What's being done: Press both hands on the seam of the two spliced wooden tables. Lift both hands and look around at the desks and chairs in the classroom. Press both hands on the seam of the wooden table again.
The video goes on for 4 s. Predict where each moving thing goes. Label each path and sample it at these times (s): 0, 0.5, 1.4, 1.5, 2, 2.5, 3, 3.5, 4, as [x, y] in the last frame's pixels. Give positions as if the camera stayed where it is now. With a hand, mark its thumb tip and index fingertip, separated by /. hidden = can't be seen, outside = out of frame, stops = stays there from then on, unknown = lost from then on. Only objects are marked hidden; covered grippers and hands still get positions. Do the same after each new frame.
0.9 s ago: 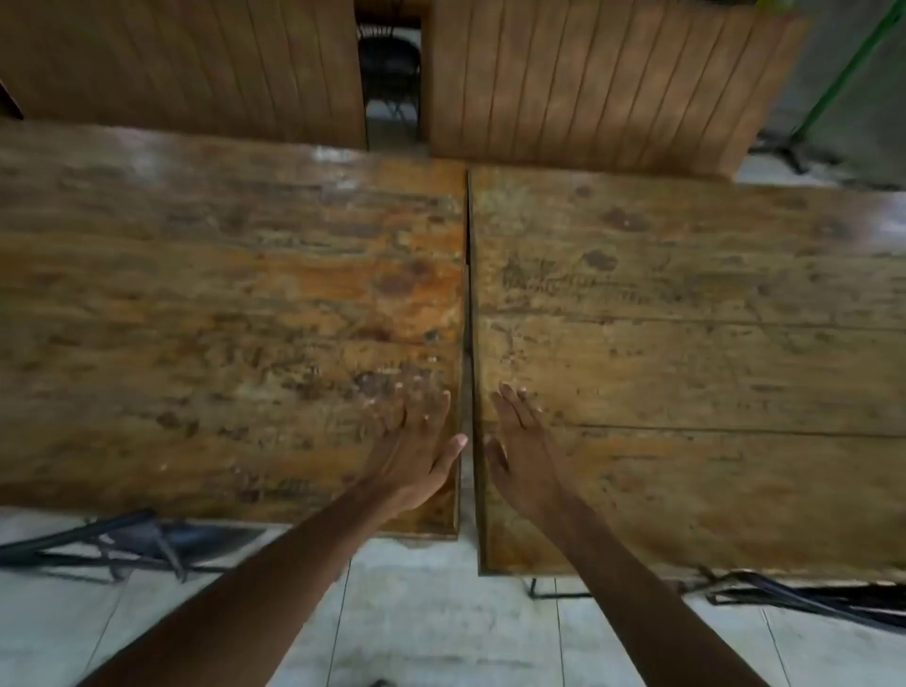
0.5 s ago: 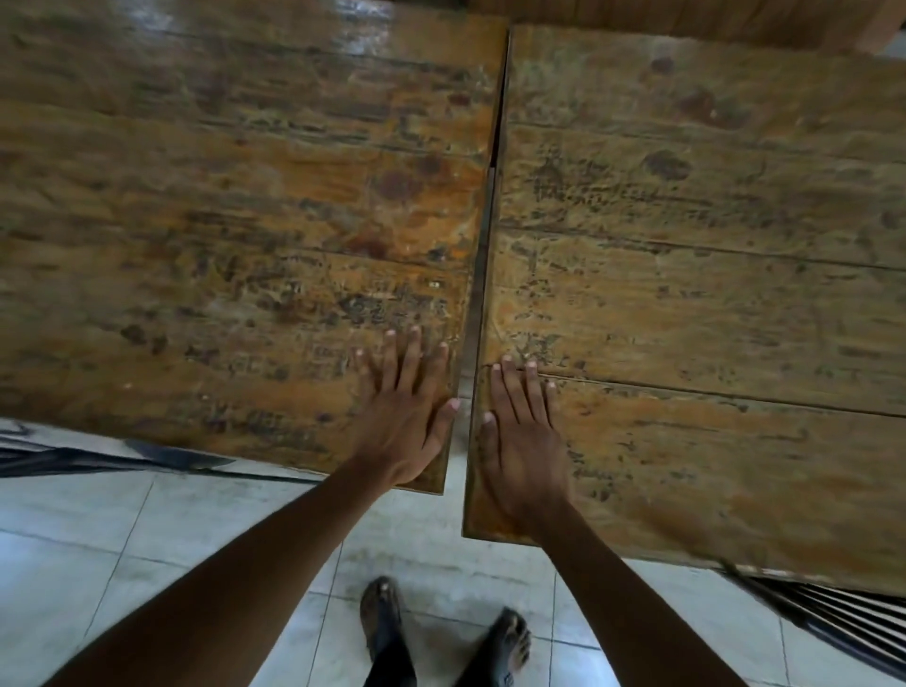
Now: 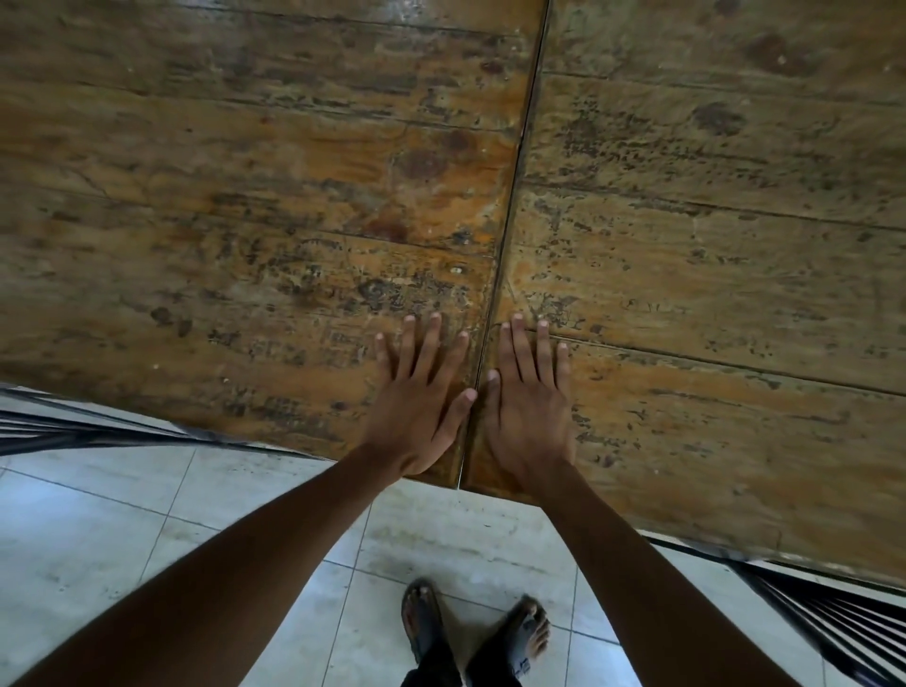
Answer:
wooden table with dark scribble marks: [715, 262] [815, 306] hidden hidden hidden hidden hidden hidden hidden
left hand: [470, 388]/[459, 335] [430, 393]/[422, 326] outside outside outside outside outside outside outside
right hand: [498, 374]/[514, 327] [445, 387]/[463, 311] outside outside outside outside outside outside outside

